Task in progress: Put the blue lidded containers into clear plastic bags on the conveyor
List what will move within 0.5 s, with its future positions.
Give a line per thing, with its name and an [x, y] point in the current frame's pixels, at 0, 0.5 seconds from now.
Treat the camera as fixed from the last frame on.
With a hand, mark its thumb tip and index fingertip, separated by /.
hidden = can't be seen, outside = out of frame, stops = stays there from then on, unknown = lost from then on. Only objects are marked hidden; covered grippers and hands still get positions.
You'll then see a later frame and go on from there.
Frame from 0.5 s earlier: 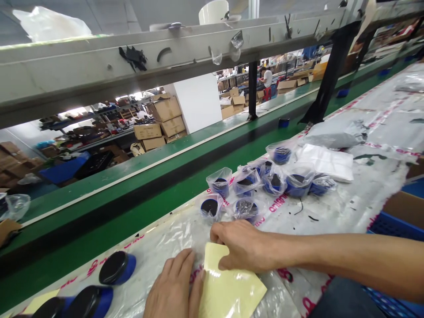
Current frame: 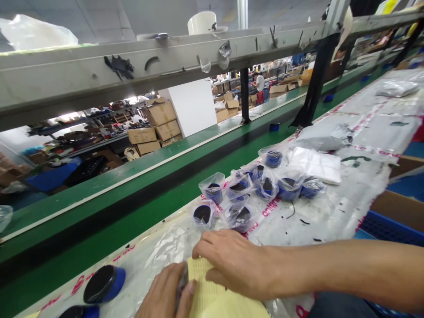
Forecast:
yellow sticker sheet: [213, 292] [213, 265]
right hand: [206, 270]/[194, 254] [231, 245]/[221, 210]

